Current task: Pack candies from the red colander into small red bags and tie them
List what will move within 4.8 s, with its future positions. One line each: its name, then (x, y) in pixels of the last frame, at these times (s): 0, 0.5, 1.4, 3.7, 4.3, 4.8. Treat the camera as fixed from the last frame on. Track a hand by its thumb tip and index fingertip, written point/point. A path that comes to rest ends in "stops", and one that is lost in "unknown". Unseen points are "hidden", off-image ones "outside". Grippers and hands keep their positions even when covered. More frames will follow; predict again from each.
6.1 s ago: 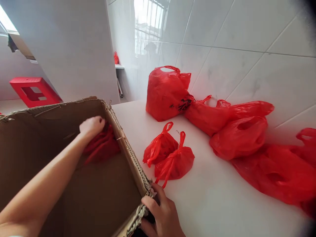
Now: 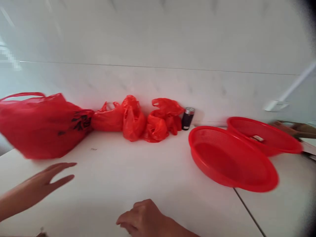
red plastic colander: (263, 136) (263, 136) (287, 131) (219, 149) stops
small red plastic bag: (167, 107) (167, 107) (167, 107) (173, 129) (172, 204) (180, 184)
left hand: (82, 169)/(86, 161) (159, 159)/(157, 153) unknown
right hand: (124, 229)/(116, 224) (242, 215)/(234, 204) (279, 149)/(285, 151) (218, 190)/(211, 189) (176, 183)/(177, 183) (169, 201)/(168, 177)

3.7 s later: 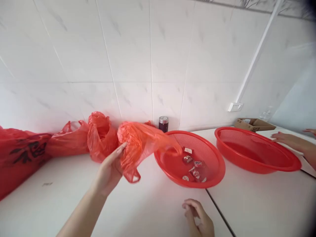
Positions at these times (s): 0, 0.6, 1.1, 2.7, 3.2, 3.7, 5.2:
small red plastic bag: (141, 145) outside (151, 209) (140, 231) hidden hidden (146, 215)
dark red candy packets: (198, 171) (198, 171) (198, 171) (198, 171) (198, 171) (196, 174) (144, 216)
left hand: (122, 150)/(126, 143) outside (141, 223)/(144, 211) (110, 222)/(120, 204) unknown
right hand: (186, 208)/(181, 207) (139, 213)/(139, 214) outside/(137, 203) outside/(136, 220) (191, 168)/(182, 151) (190, 168)/(186, 161) (182, 165)/(182, 160)

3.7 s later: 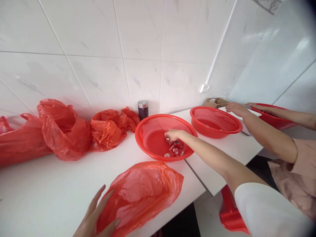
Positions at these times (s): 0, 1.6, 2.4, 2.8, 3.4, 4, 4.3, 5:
small red plastic bag: hidden (135, 192) (137, 191) (134, 191) (133, 193) (117, 195) (119, 185) (103, 199)
dark red candy packets: (176, 148) (133, 194) (133, 194) (133, 194) (133, 194) hidden hidden hidden
red and white wrapped candies: hidden (167, 138) (141, 181) (141, 181) (141, 181) hidden hidden hidden
small round wrapped candy: (167, 155) (167, 155) (154, 144) (149, 139) (130, 205) hidden hidden hidden
right hand: (171, 145)/(167, 140) (164, 144)/(164, 139) (155, 154)/(153, 150) (146, 143)/(146, 142) (164, 172)/(171, 170) (160, 130)/(161, 136) (147, 125)/(151, 132) (110, 154)/(110, 157)

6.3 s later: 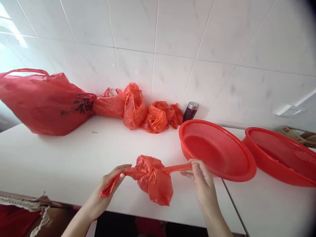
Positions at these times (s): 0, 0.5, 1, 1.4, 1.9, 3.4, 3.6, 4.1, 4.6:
small red plastic bag: (154, 179) (155, 182) (159, 178) (158, 177) (160, 180) (158, 179) (153, 177) (62, 146) (40, 160)
left hand: (124, 173)/(132, 168) (144, 166)/(147, 167) (145, 163)/(149, 163) (146, 160)/(148, 161) (154, 160)/(155, 163) (146, 159)/(145, 156) (152, 162)/(151, 164) (70, 133)/(56, 137) (117, 135)/(114, 133)
right hand: (195, 162)/(189, 165) (166, 167)/(164, 168) (172, 162)/(171, 166) (171, 163)/(170, 167) (162, 173)/(167, 167) (187, 163)/(181, 166) (187, 162)/(182, 163) (171, 176)/(170, 177) (171, 181)/(168, 182)

